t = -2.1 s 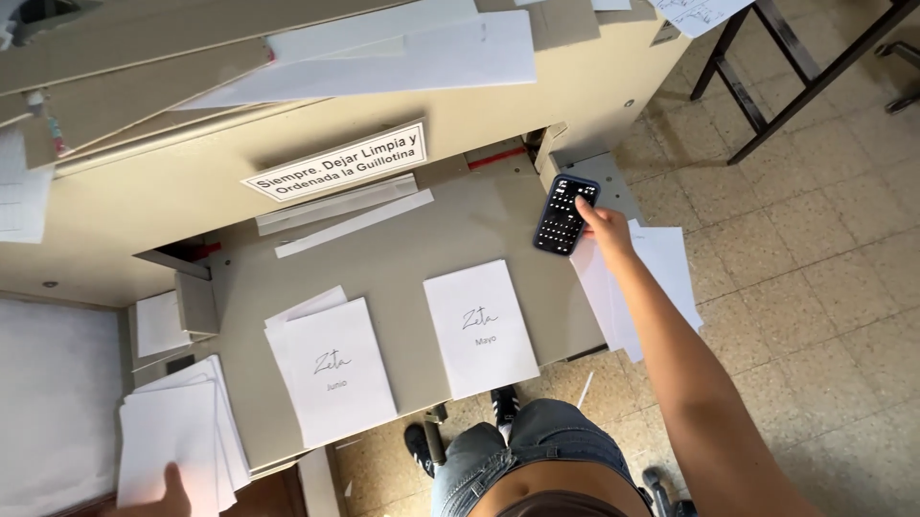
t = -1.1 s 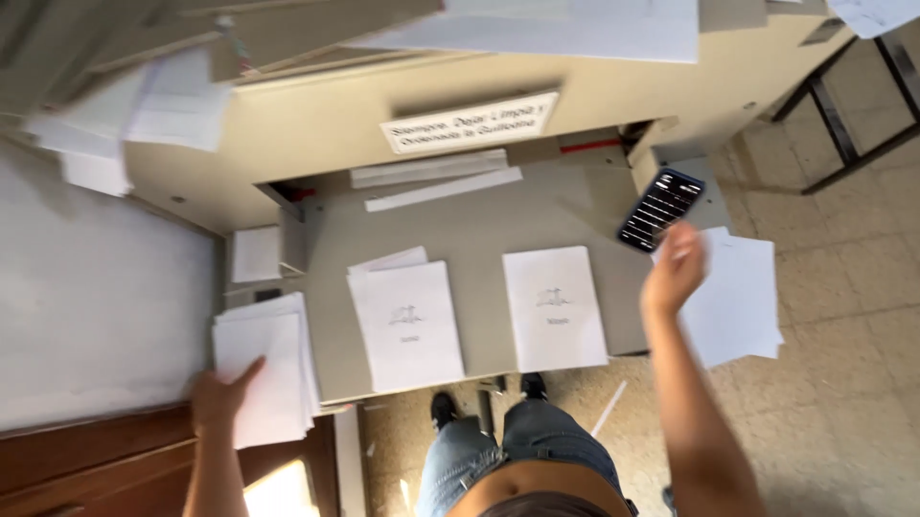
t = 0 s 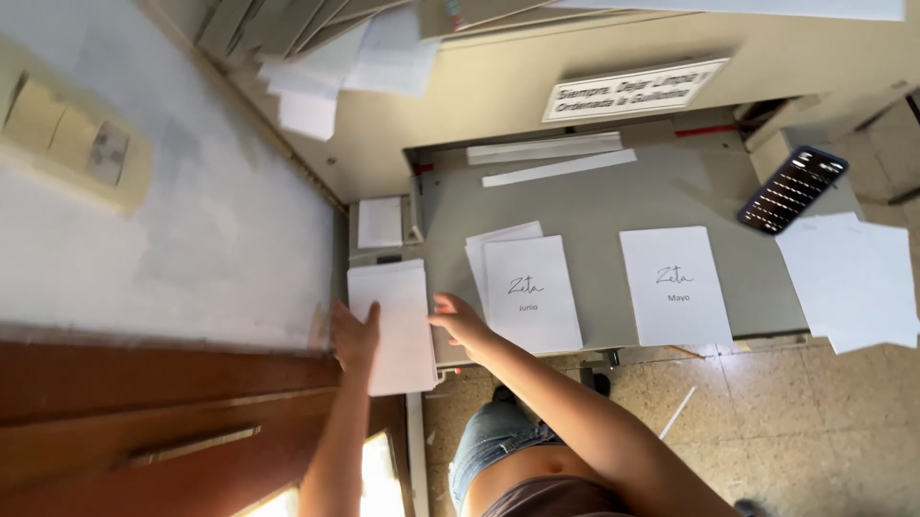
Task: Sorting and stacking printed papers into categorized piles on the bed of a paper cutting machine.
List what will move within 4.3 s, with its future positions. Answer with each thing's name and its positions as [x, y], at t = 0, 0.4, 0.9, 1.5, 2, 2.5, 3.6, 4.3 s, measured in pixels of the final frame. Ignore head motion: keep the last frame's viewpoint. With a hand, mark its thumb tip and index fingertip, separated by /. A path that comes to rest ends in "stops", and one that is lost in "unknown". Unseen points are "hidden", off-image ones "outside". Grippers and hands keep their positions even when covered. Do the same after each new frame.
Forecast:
sheets with "Zeta Mayo" cover: [674, 286] [670, 282] [674, 297] [676, 303] [673, 302] [677, 301] [799, 300] [685, 329]
left hand: [375, 304]/[339, 302] [613, 365]/[619, 357] [686, 370]/[675, 328] [679, 366]/[670, 329] [681, 369]/[676, 332] [677, 359]/[685, 335] [731, 358]/[700, 305] [680, 316]/[662, 312]
right hand: [424, 318]/[437, 295] [655, 334]/[687, 285] [720, 356]/[717, 343] [722, 370]/[722, 347] [730, 371]/[723, 344] [746, 354]/[731, 344] [874, 320]/[861, 323] [803, 237]/[802, 230]

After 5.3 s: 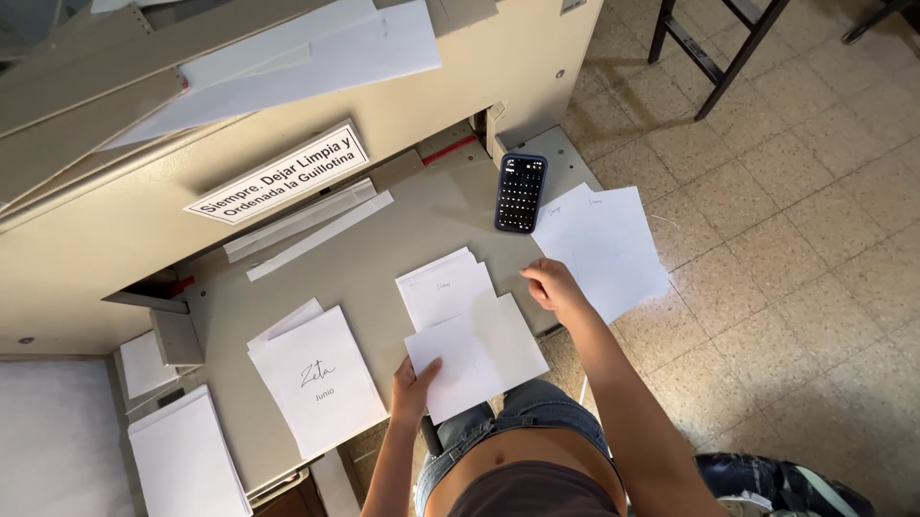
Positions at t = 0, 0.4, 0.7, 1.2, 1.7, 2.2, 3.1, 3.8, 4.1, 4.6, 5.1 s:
sheets with "Zeta Mayo" cover: [476, 356] [476, 358] [477, 358] [476, 358] [528, 343] [491, 321] [517, 304] [498, 332] [510, 306] [485, 311] [517, 284]
left hand: [439, 359]/[432, 348] [442, 357]/[435, 349] [442, 359]/[435, 351] [442, 359]/[436, 354] [479, 380]/[460, 349] [479, 395]/[462, 377] [464, 377]/[467, 378] [480, 389]/[475, 383] [493, 399]/[494, 378] [475, 373]/[471, 372] [475, 384]/[469, 369]
right hand: [521, 273]/[550, 286] [519, 281]/[530, 291] [519, 283]/[527, 288] [517, 222]/[532, 222] [564, 334]/[560, 333] [517, 362]/[490, 344] [524, 368]/[513, 339] [511, 385]/[489, 362] [552, 344]/[537, 319] [515, 354]/[488, 336] [549, 323]/[545, 305]

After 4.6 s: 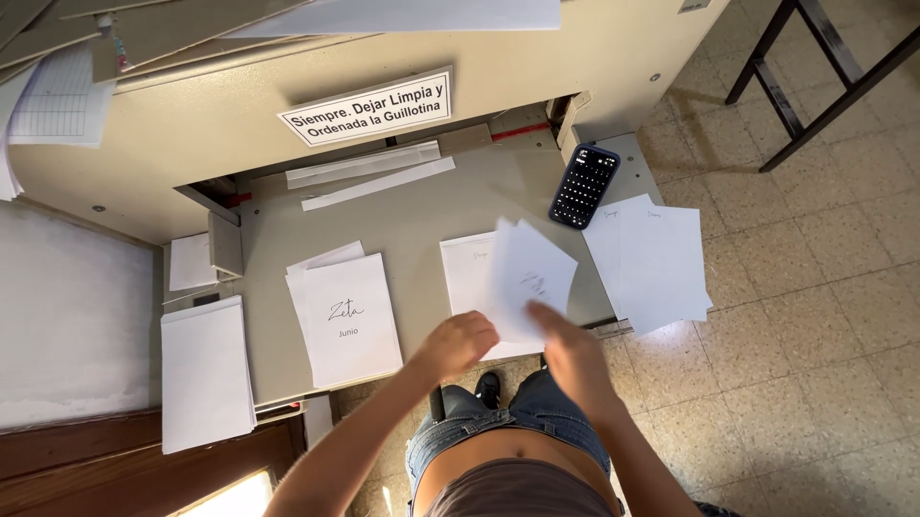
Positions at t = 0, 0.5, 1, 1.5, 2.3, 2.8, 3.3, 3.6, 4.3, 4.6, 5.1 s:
sheets with "Zeta Mayo" cover: [529, 281] [566, 265] [586, 260] [606, 256] [536, 262] [515, 298] [521, 302] [546, 271] [507, 296] stops
left hand: [499, 344]/[494, 343] [494, 357]/[492, 340] [490, 360]/[492, 334] [485, 355]/[491, 332] [495, 370]/[495, 348] [503, 345]/[487, 348] [498, 353]/[499, 343] [488, 361]/[482, 323] [460, 341]/[458, 313] [466, 335]/[450, 311] [480, 333]/[447, 297]
right hand: [547, 331]/[527, 306] [589, 308]/[588, 292] [612, 303]/[603, 310] [628, 302]/[619, 319] [577, 307]/[572, 286] [529, 346]/[509, 322] [542, 339]/[522, 323] [572, 313]/[568, 294] [501, 370]/[499, 329] [508, 345]/[499, 323] [511, 335]/[493, 319]

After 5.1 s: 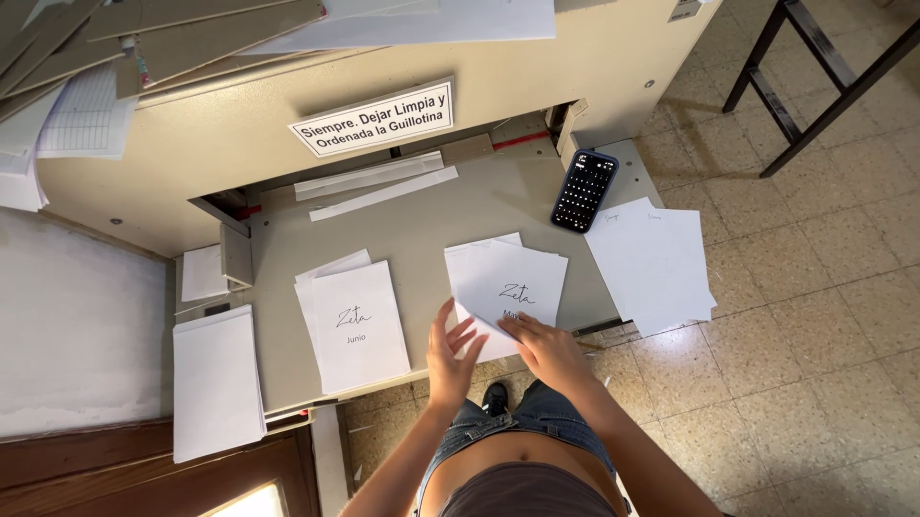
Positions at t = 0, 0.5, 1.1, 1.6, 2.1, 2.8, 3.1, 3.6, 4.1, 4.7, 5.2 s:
sheets with "Zeta Mayo" cover: [513, 294] [556, 247] [511, 295] [514, 297] [518, 297] [525, 300] [523, 303] [593, 245] [528, 308] [528, 301] [568, 254]
left hand: [486, 337]/[452, 302] [492, 364]/[491, 343] [489, 360]/[489, 341] [478, 311]/[468, 319] [482, 320]/[475, 317] [478, 333]/[448, 297] [482, 328]/[483, 325] [483, 346]/[476, 327] [490, 350]/[488, 329] [503, 344]/[466, 314] [495, 340]/[479, 327]
right hand: [516, 339]/[498, 323] [582, 299]/[580, 279] [529, 335]/[503, 321] [524, 338]/[508, 327] [510, 363]/[512, 333] [539, 318]/[541, 326] [542, 331]/[538, 334] [616, 308]/[616, 301] [534, 369]/[530, 334] [522, 354]/[521, 327] [578, 313]/[566, 315]

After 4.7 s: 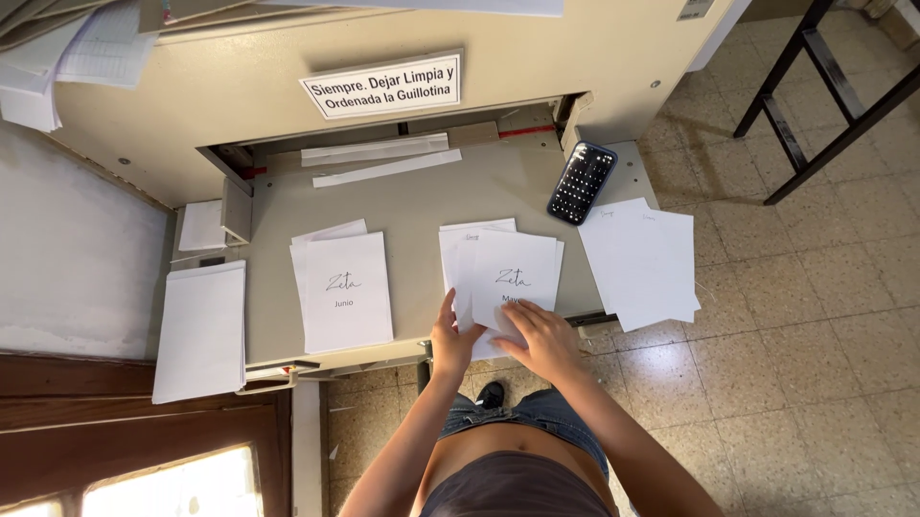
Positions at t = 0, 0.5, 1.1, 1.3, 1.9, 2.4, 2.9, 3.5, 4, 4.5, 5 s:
sheets with "Zeta Mayo" cover: [512, 284] [554, 239] [519, 283] [530, 270] [556, 247] [516, 283] [531, 275] [554, 248] [538, 276] [533, 280] [545, 248]
left hand: [483, 325]/[451, 293] [477, 321]/[462, 307] [470, 306]/[479, 306] [484, 321]/[487, 303] [491, 359]/[486, 334] [477, 360]/[477, 344] [480, 346]/[480, 345] [504, 353]/[502, 326] [506, 349]/[503, 330] [494, 338]/[492, 335] [487, 335]/[479, 306]
right hand: [500, 334]/[502, 308] [558, 297]/[546, 299] [506, 336]/[505, 310] [518, 324]/[512, 304] [589, 289]/[587, 277] [538, 332]/[517, 318] [562, 323]/[546, 305] [591, 293]/[588, 278] [562, 329]/[528, 305] [529, 327]/[518, 313] [573, 282]/[572, 279]

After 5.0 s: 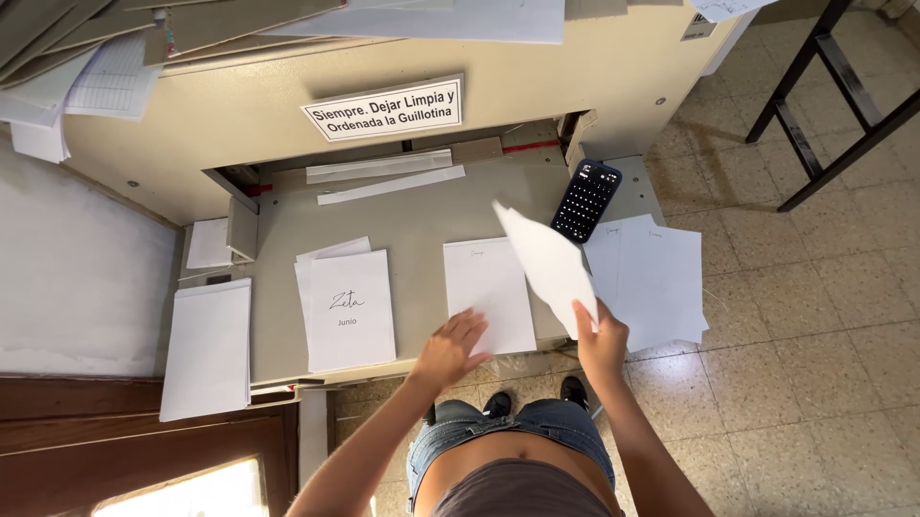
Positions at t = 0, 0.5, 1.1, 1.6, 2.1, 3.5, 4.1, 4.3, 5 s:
sheets with "Zeta Mayo" cover: [551, 267] [541, 280] [549, 275] [550, 282] [523, 303] [533, 277] [527, 277] [551, 270] [636, 266]
left hand: [492, 355]/[484, 324] [478, 344]/[480, 341] [501, 362]/[489, 340] [486, 347]/[479, 345] [500, 350]/[498, 351] [490, 364]/[501, 335] [481, 367]/[484, 342] [479, 357]/[482, 339] [489, 363]/[491, 331]
right hand: [579, 303]/[578, 298] [564, 331]/[536, 307] [574, 307]/[577, 297] [568, 314]/[569, 303] [509, 353]/[502, 333] [570, 315]/[568, 306] [558, 324]/[558, 310] [573, 323]/[576, 311] [640, 327]/[639, 331]

